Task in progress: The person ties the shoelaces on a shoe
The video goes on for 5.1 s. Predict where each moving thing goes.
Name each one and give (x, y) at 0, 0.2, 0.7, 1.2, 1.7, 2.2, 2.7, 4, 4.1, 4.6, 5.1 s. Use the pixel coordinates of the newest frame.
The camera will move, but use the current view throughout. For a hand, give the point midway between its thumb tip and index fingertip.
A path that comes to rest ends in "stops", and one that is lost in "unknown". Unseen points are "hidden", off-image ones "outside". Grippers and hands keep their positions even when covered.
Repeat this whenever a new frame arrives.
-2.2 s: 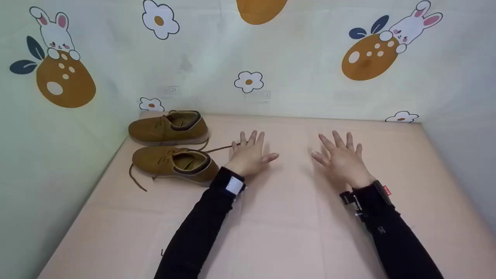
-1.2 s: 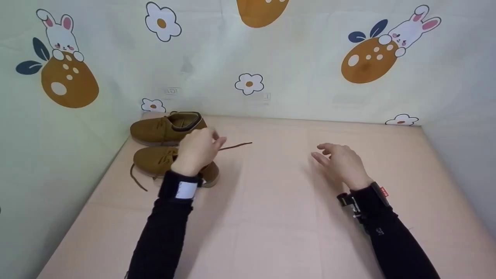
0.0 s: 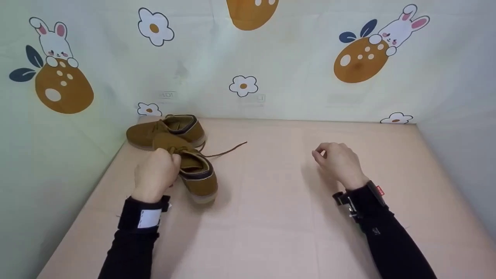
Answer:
brown lace-up shoe: (188, 165) (206, 151) (276, 147) (291, 170) stops
left hand: (169, 166) (186, 156) (256, 149) (274, 168) (277, 155) (260, 136) (253, 132) (295, 125) (284, 127) (266, 138) (279, 141)
right hand: (311, 157) (311, 155) (305, 148) (304, 165) (321, 143) (328, 131) (336, 126) (339, 126) (337, 128) (323, 128) (290, 128)

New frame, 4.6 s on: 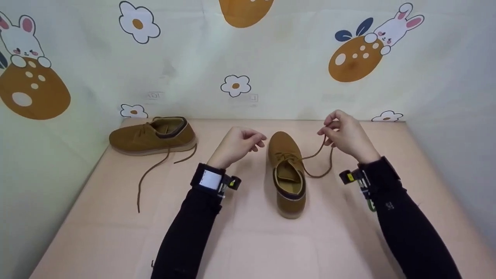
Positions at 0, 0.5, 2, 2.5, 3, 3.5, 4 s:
left hand: (262, 141) (275, 144) (259, 158) (276, 153) (275, 153) (274, 153) (267, 152)
right hand: (319, 129) (287, 130) (353, 152) (307, 152) (288, 162) (293, 157) (327, 149)

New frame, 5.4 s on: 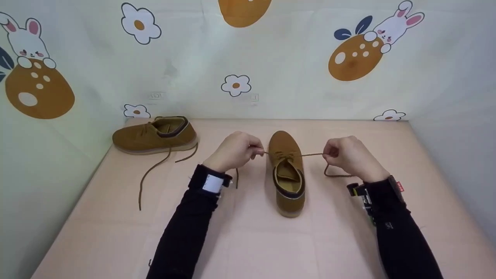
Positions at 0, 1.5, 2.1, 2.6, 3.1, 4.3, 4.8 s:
left hand: (260, 156) (279, 129) (276, 157) (279, 149) (279, 152) (268, 154) (263, 176)
right hand: (324, 160) (328, 162) (326, 162) (328, 156) (284, 117) (284, 158) (286, 156)

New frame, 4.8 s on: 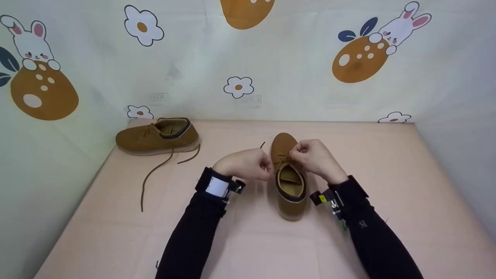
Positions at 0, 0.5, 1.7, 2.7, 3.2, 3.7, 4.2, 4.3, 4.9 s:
left hand: (265, 179) (263, 165) (266, 155) (272, 152) (277, 155) (272, 159) (277, 164) (280, 163) (280, 160)

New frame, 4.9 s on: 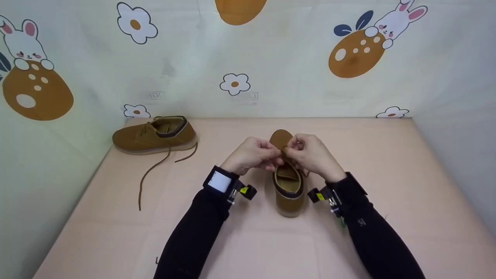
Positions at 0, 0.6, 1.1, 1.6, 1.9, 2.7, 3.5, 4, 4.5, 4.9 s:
right hand: (283, 153) (284, 152) (283, 152) (281, 161) (287, 167) (279, 157) (285, 157) (284, 153) (281, 155) (285, 152)

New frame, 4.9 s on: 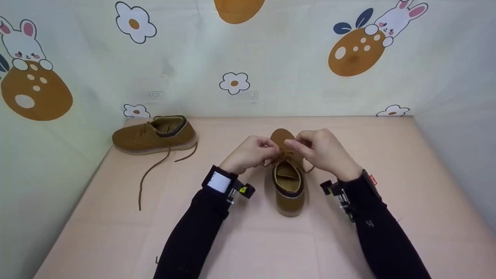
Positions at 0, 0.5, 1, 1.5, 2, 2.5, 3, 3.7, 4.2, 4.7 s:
left hand: (276, 155) (268, 154) (267, 160) (259, 151) (255, 157) (260, 162) (250, 161) (252, 163) (254, 159) (249, 161)
right hand: (285, 151) (294, 158) (301, 163) (301, 155) (303, 162) (298, 158) (309, 158) (307, 157) (315, 159) (318, 169)

